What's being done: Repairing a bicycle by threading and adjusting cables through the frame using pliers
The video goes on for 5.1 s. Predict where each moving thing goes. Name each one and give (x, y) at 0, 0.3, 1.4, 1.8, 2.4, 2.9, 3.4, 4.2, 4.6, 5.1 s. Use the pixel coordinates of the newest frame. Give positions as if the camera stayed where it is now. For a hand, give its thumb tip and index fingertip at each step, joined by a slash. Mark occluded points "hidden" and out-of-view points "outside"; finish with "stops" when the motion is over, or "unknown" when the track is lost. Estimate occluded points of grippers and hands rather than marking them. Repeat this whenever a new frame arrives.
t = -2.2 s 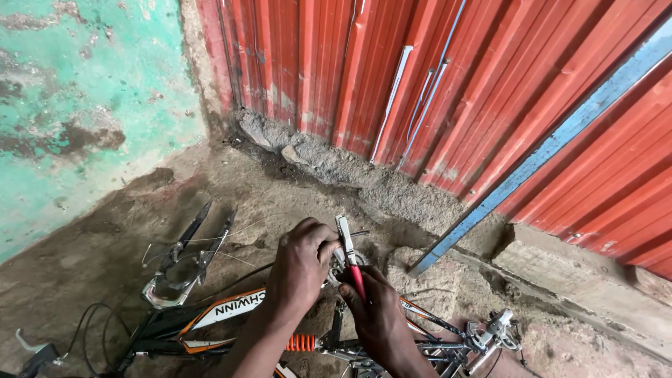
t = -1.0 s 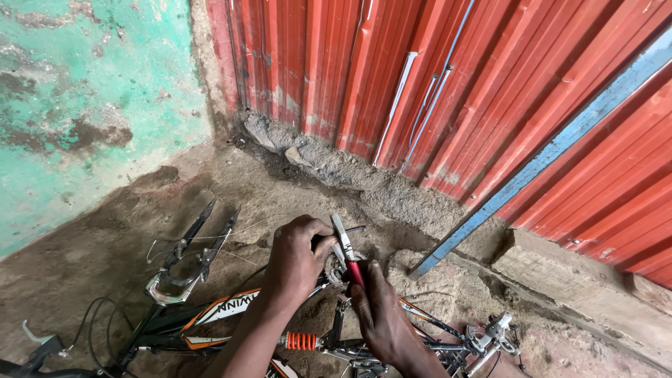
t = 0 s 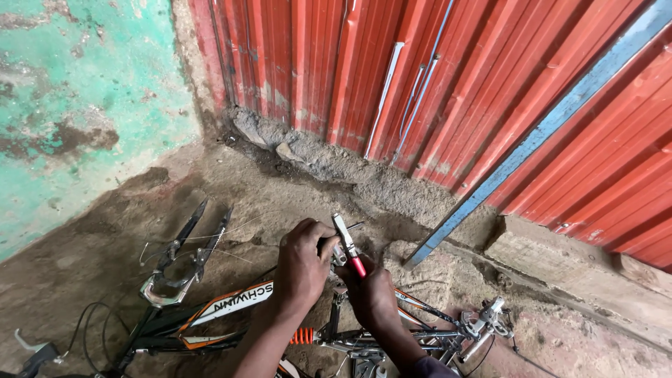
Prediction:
black cable housing: (270, 271) (272, 273) hidden hidden (320, 239) (260, 259) (261, 268) (258, 269) (262, 295) (261, 297)
left hand: (335, 244)/(327, 238) (337, 243)/(330, 241) (346, 251)/(338, 248) (337, 247)/(331, 241) stops
right hand: (341, 272)/(342, 269) (343, 265)/(345, 274) (349, 271)/(352, 287) (347, 273)/(349, 278) (351, 281)/(345, 272) (350, 281)/(347, 299) (346, 276)/(346, 285) (344, 275)/(342, 276) (346, 278)/(346, 278) (345, 274)/(341, 266)

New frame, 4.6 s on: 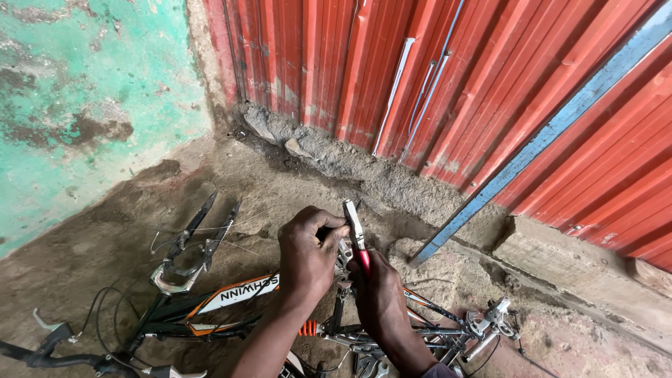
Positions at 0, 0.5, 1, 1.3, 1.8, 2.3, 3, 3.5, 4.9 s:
red-handled pliers: (359, 244) (359, 243) (361, 244) (398, 232) (396, 240) (388, 251) (375, 253) (370, 252) (384, 250)
black cable housing: (270, 280) (269, 282) (270, 283) (351, 229) (354, 237) (356, 236) (335, 224) (339, 225) (325, 285)
left hand: (340, 238)/(337, 230) (341, 238)/(337, 229) (348, 235)/(343, 230) (356, 237)/(350, 231) (356, 246)/(353, 237) (356, 246)/(358, 237) (334, 236)/(334, 231) (338, 238)/(338, 231) (323, 241)/(331, 239)
right hand: (353, 269)/(352, 269) (351, 265)/(348, 258) (346, 263)/(345, 265) (382, 245)/(366, 242) (382, 256)/(376, 259) (373, 257)/(375, 245) (375, 265)/(375, 260) (370, 266)/(380, 224) (359, 267)/(359, 259)

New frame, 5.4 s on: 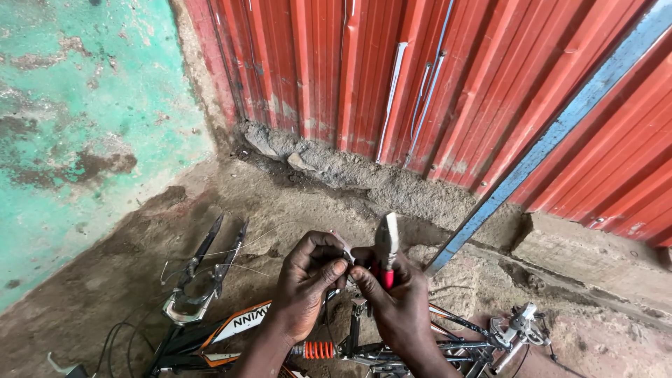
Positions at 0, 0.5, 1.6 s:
red-handled pliers: (387, 262) (400, 263) (406, 267)
black cable housing: (328, 313) (341, 279) (353, 262)
left hand: (347, 269)/(340, 252) (349, 270)/(344, 263) (354, 275)/(348, 269)
right hand: (351, 276)/(352, 265) (363, 264)/(367, 258) (361, 271)/(364, 265)

